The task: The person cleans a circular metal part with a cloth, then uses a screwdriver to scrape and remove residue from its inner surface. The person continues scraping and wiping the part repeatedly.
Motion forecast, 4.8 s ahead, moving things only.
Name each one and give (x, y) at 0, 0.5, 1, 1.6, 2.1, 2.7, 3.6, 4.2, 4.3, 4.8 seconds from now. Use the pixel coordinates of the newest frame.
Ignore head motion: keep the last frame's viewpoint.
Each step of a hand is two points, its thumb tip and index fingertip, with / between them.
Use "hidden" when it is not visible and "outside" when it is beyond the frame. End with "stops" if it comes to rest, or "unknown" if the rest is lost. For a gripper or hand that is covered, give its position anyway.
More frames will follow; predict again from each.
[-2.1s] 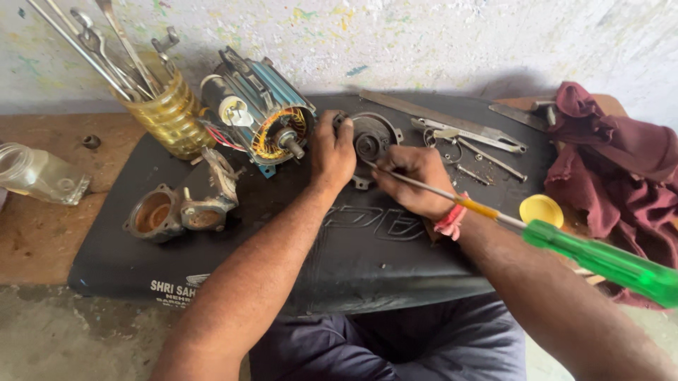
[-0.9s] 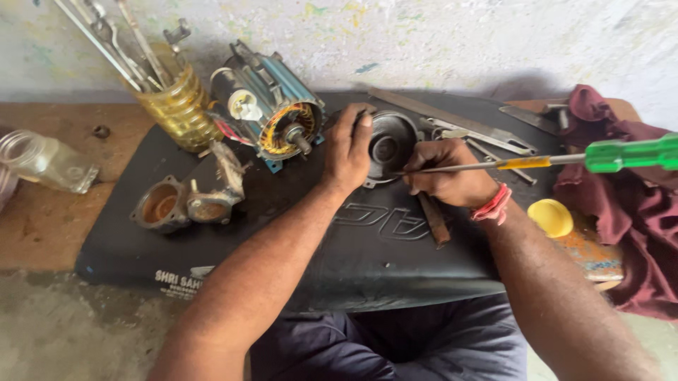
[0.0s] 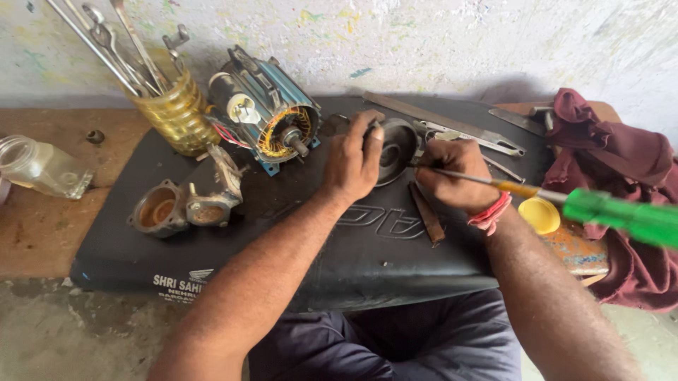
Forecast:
round gray metal motor end cover: (388, 150) (395, 143) (396, 149) (401, 154) (398, 152) (392, 151) (398, 115) (388, 149) (385, 149) (397, 144)
long screwdriver with green handle and yellow sleeve: (517, 188) (502, 161) (521, 162) (490, 183) (518, 147) (589, 255) (557, 247) (569, 246) (561, 245) (500, 227)
left hand: (378, 129)/(382, 119) (398, 136)/(398, 120) (391, 135)/(394, 120) (394, 139)/(396, 123) (391, 134)/(394, 121) (399, 152)/(383, 114) (397, 131)/(382, 99) (407, 141)/(398, 86) (404, 144)/(394, 103) (397, 133)/(406, 106)
right hand: (423, 172)/(429, 174) (410, 175)/(411, 176) (412, 176)/(413, 177) (405, 182)/(408, 183) (410, 175)/(413, 178) (482, 170)/(485, 174) (487, 163)/(488, 167) (460, 174)/(466, 176) (446, 180)/(450, 180) (425, 159)/(433, 156)

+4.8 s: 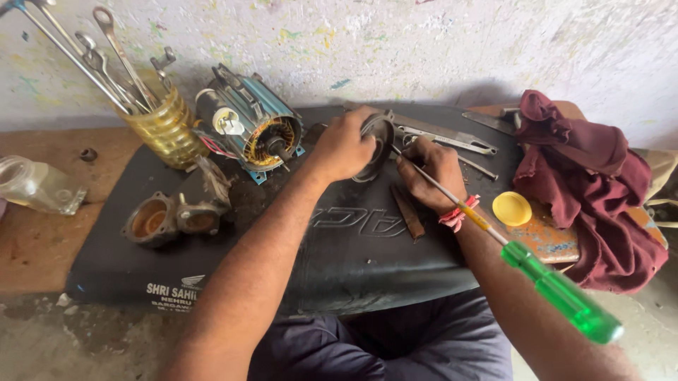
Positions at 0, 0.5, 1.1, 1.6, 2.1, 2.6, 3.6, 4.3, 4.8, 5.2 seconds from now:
round gray metal motor end cover: (374, 146) (374, 147) (375, 148) (376, 148) (378, 148) (372, 149) (373, 146) (360, 137) stops
long screwdriver with green handle and yellow sleeve: (476, 218) (503, 189) (503, 164) (502, 183) (490, 196) (500, 177) (480, 215) (496, 175) (490, 178) (481, 193)
left hand: (373, 135)/(380, 109) (379, 141)/(385, 109) (374, 141)/(393, 109) (376, 141)/(393, 110) (374, 141)/(392, 110) (372, 139)/(389, 110) (373, 137)/(386, 109) (359, 118)/(353, 110) (353, 111)/(348, 103) (347, 111)/(344, 107)
right hand: (401, 158)/(409, 155) (402, 165)/(405, 167) (400, 171)/(402, 170) (399, 168)/(402, 169) (392, 179)/(395, 180) (395, 173)/(395, 173) (403, 165)/(406, 163) (399, 154)/(401, 153) (393, 159)/(396, 161) (388, 164)/(390, 162)

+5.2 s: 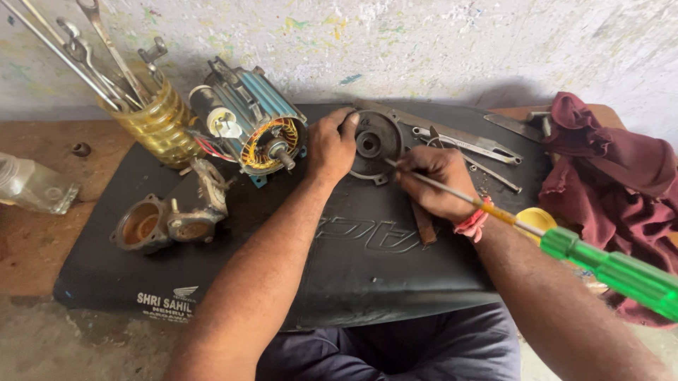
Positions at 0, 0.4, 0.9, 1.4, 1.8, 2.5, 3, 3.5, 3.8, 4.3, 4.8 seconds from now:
long screwdriver with green handle and yellow sleeve: (498, 214) (476, 237) (459, 241) (466, 243) (487, 212) (513, 179) (493, 194) (517, 194) (478, 240) (492, 212) (480, 221)
right hand: (397, 175)/(399, 173) (393, 184)/(390, 179) (384, 188)/(382, 183) (391, 185)/(391, 181) (385, 178)/(387, 175) (399, 177)/(399, 178) (385, 188)/(382, 184) (398, 189)/(391, 187) (381, 192)/(381, 186) (381, 181)/(390, 181) (378, 181)/(385, 177)

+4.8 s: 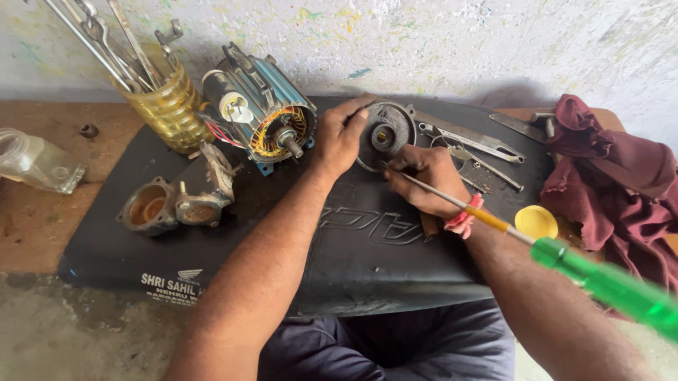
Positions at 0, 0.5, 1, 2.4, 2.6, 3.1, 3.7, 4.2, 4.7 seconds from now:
long screwdriver with green handle and yellow sleeve: (488, 219) (495, 198) (476, 201) (486, 172) (499, 187) (487, 169) (516, 141) (479, 184) (501, 187)
right hand: (389, 175)/(396, 172) (385, 167)/(392, 170) (382, 159)/(393, 160) (379, 152)/(384, 153) (379, 160)/(385, 164) stops

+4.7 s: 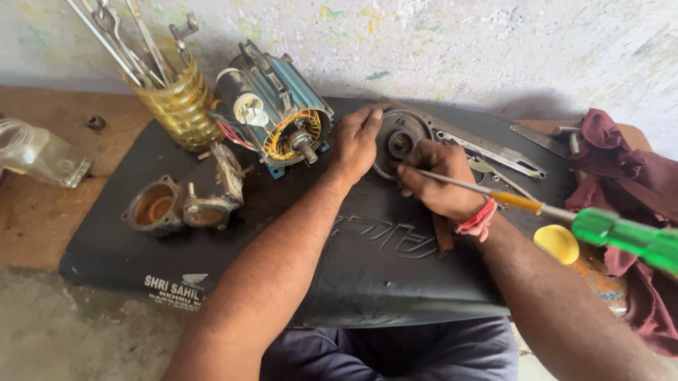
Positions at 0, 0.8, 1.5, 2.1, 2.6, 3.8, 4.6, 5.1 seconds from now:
round gray metal motor end cover: (400, 143) (399, 141) (434, 146) (421, 134) (388, 165) (387, 164) (388, 164) (402, 156)
long screwdriver with green handle and yellow sleeve: (516, 201) (512, 189) (613, 207) (621, 199) (633, 173) (559, 173) (519, 199) (569, 182)
left hand: (377, 112)/(384, 107) (377, 111)/(385, 105) (409, 153)/(419, 140) (401, 135)/(400, 121) (392, 142)/(380, 121) (379, 136)/(380, 117) (376, 141)/(379, 114) (402, 157)/(392, 81)
right hand: (392, 164)/(398, 168) (390, 160)/(395, 161) (506, 110)/(513, 115) (503, 108)/(508, 113) (474, 138)/(481, 138) (428, 151)/(432, 151) (425, 170)/(430, 170) (437, 146)/(439, 142)

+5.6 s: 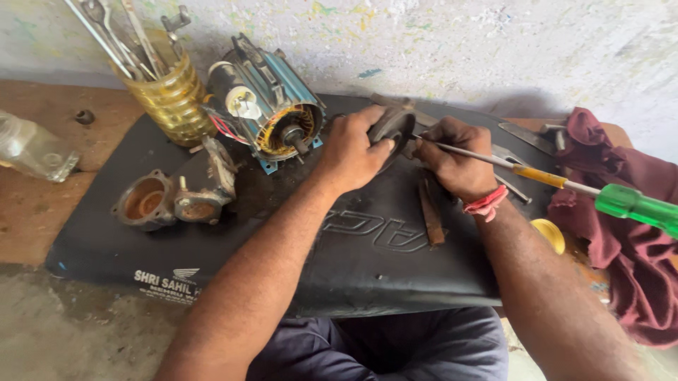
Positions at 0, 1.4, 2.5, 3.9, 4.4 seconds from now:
round gray metal motor end cover: (391, 135) (381, 138) (374, 147) stops
long screwdriver with green handle and yellow sleeve: (539, 176) (519, 178) (484, 218) (512, 168) (503, 200)
left hand: (393, 139)/(392, 108) (365, 123)/(360, 121) (372, 125)/(360, 122) (381, 127)/(367, 118) (374, 126)/(359, 120)
right hand: (420, 144)/(422, 146) (400, 159)/(408, 162) (383, 179)/(388, 176) (387, 183)/(389, 183) (385, 184)/(388, 181)

